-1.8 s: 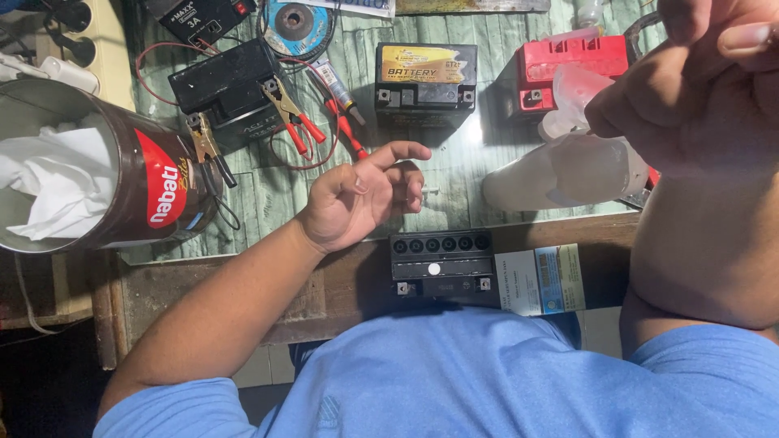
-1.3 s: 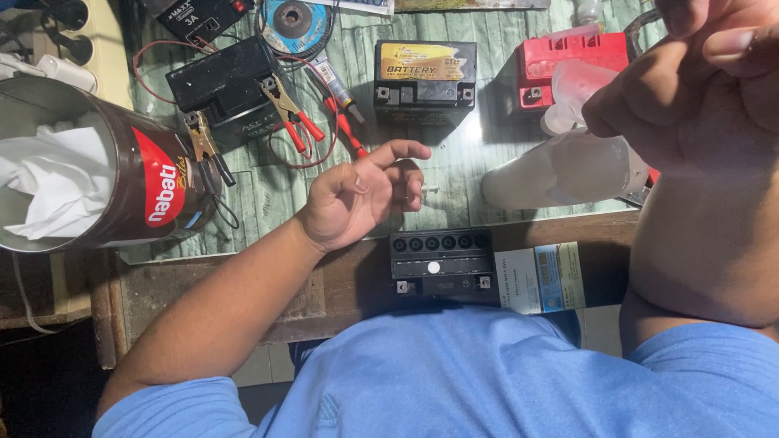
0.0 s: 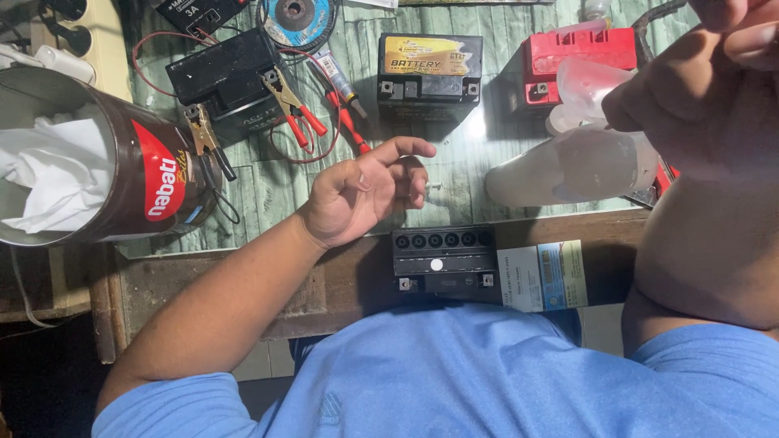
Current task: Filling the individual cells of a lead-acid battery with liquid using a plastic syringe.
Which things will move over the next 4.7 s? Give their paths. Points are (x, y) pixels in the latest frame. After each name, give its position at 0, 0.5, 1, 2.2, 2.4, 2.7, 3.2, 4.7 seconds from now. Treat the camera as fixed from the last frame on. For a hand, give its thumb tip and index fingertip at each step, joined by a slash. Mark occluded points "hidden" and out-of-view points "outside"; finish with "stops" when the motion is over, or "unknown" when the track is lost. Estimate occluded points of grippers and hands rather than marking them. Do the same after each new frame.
thin syringe with blue needle hub: (430, 186) (430, 186) (430, 186) (430, 186) (430, 186) (430, 186) (430, 186) (419, 173)
thicker syringe with brownish needle hub: hidden hidden hidden (530, 274) (534, 264) (531, 261) (516, 256) (481, 207)
left hand: (366, 188)/(430, 154) (378, 187)/(436, 156) (391, 191)/(445, 165) (436, 297)/(438, 219) (436, 296)/(437, 219) (438, 297)/(441, 222) (434, 294)/(439, 223) (398, 180)/(412, 168)
right hand: (725, 47)/(721, 44) (745, 100)/(737, 110) (509, 269)/(484, 247) (557, 321)/(591, 331) (563, 307)/(604, 318) (562, 299)/(604, 314) (555, 300)/(595, 315) (500, 251)/(492, 249)

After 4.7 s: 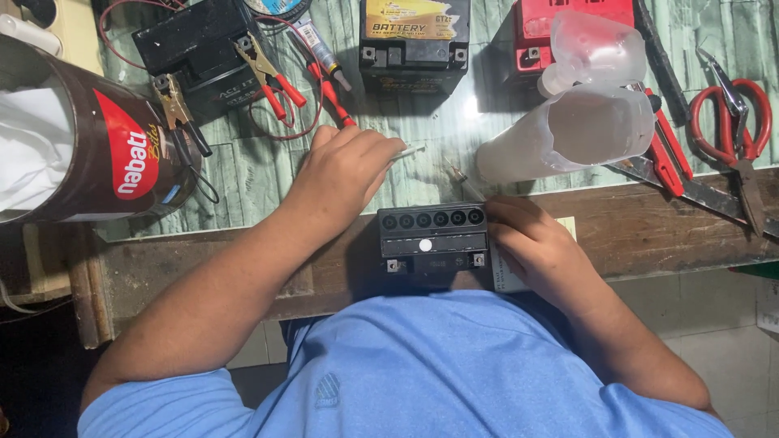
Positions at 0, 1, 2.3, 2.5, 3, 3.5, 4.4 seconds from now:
thin syringe with blue needle hub: (404, 152) (397, 146) (464, 202) (452, 198) (444, 223) (425, 221) (417, 234)
thicker syringe with brownish needle hub: (470, 187) (590, 196) (636, 155) hidden hidden hidden hidden
left hand: (385, 161)/(399, 147) (379, 158)/(396, 137) (478, 251)/(465, 195) (461, 218)/(443, 199) (441, 231)/(431, 210) (428, 225)/(430, 213) (423, 234)/(397, 225)
right hand: (491, 233)/(482, 231) (612, 221)/(611, 219) (729, 138)/(728, 138) (594, 212)/(620, 170) (448, 236)/(438, 195) (451, 244)/(450, 220) (434, 246)/(422, 226)

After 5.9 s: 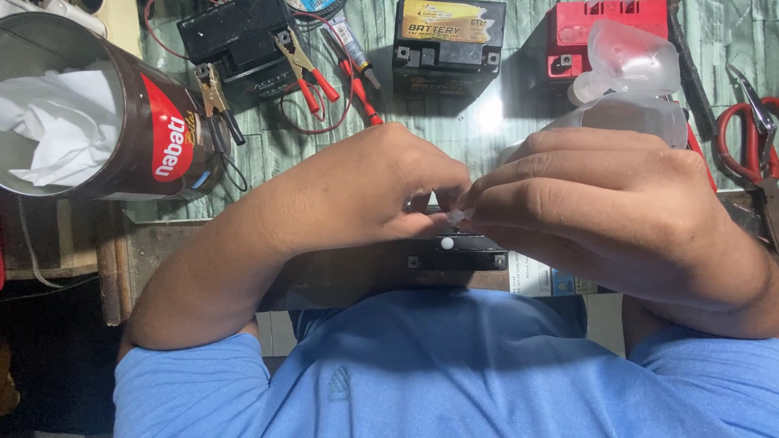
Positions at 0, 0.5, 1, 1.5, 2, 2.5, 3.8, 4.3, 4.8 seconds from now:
thin syringe with blue needle hub: (455, 217) (456, 215) (457, 214) (461, 213) (461, 212) (467, 213) (672, 128) (729, 81) (722, 61)
left hand: (457, 226)/(434, 218) (450, 222)/(431, 214) (442, 222)/(433, 215) (445, 224)/(437, 215) (445, 222)/(438, 216) (447, 229)/(427, 213) (481, 183)/(473, 158) (477, 188)/(465, 176) (480, 192)/(466, 181)
right hand: (472, 231)/(462, 207) (472, 233)/(468, 207) (467, 235)/(493, 190) (475, 241)/(518, 204) (476, 241)/(515, 210) (475, 224)/(459, 181) (629, 123)/(620, 120) (778, 65)/(759, 62) (736, 51)/(726, 50)

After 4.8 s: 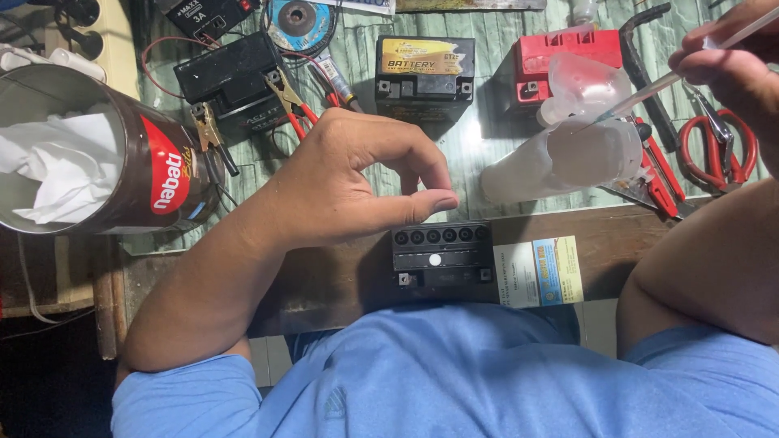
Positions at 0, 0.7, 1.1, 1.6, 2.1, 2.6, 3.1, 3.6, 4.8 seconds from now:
thin syringe with blue needle hub: (676, 77) (663, 81) (665, 81) (685, 78) (623, 241) (455, 239) (445, 241) (444, 241) hidden
left hand: (457, 202)/(443, 194) (455, 203)/(443, 196) (457, 202)/(444, 198) (457, 197)/(444, 193) (457, 177)/(437, 180) (459, 180)/(439, 180) (456, 177)/(439, 179) (456, 176)/(438, 177) (410, 223)/(434, 215)
right hand: (686, 67)/(678, 66) (686, 69)/(666, 71) (685, 69)/(670, 75) (714, 32)/(724, 48) (601, 236)/(600, 228) (485, 272)/(473, 249) (466, 264)/(454, 243) (459, 258)/(452, 240) (453, 249)/(428, 241)

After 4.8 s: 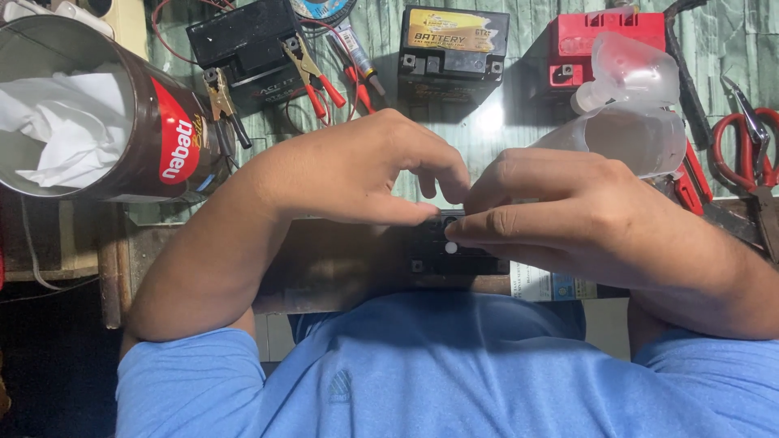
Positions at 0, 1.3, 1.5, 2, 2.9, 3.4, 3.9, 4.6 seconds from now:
thin syringe with blue needle hub: hidden (461, 229) (463, 228) (466, 229) (472, 228) (474, 228) (474, 229) (478, 224)
left hand: (432, 211)/(457, 203) (441, 233)/(477, 190) (434, 233)/(474, 190) (442, 233)/(469, 194) (440, 226)/(462, 201) (444, 227)/(462, 202) stops
right hand: (479, 240)/(452, 231) (473, 238)/(471, 216) (471, 239)/(478, 215) (472, 245)/(487, 211) (490, 247)/(519, 218) (506, 242)/(522, 226) (502, 243)/(517, 226) (517, 239)/(518, 228)

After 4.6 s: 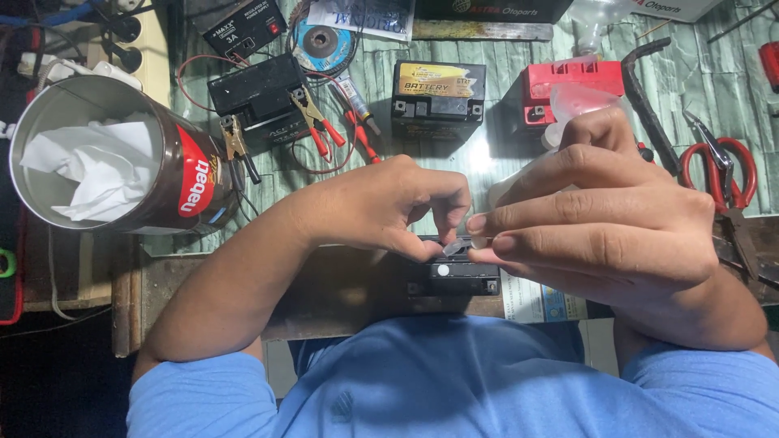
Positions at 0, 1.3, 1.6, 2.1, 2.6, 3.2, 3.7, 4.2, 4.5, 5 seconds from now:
thin syringe with blue needle hub: (460, 243) (460, 245) (459, 245) (460, 244) (459, 243) (464, 243) (480, 245) (661, 159) (703, 136) (699, 101)
left hand: (434, 254)/(446, 230) (435, 253)/(445, 232) (435, 254)/(444, 232) (432, 250)/(444, 228) (433, 251)/(447, 228) (431, 254)/(437, 229) (427, 254)/(446, 221) (441, 226)/(475, 136) (438, 210)/(476, 132) (433, 202)/(475, 134)
right hand: (488, 253)/(487, 243) (481, 255)/(489, 243) (486, 252)/(489, 246) (497, 240)/(515, 225) (480, 251)/(465, 194) (462, 260)/(429, 216) (477, 253)/(449, 212) (728, 155)/(702, 151) (728, 92)/(702, 108) (741, 71)/(719, 57)

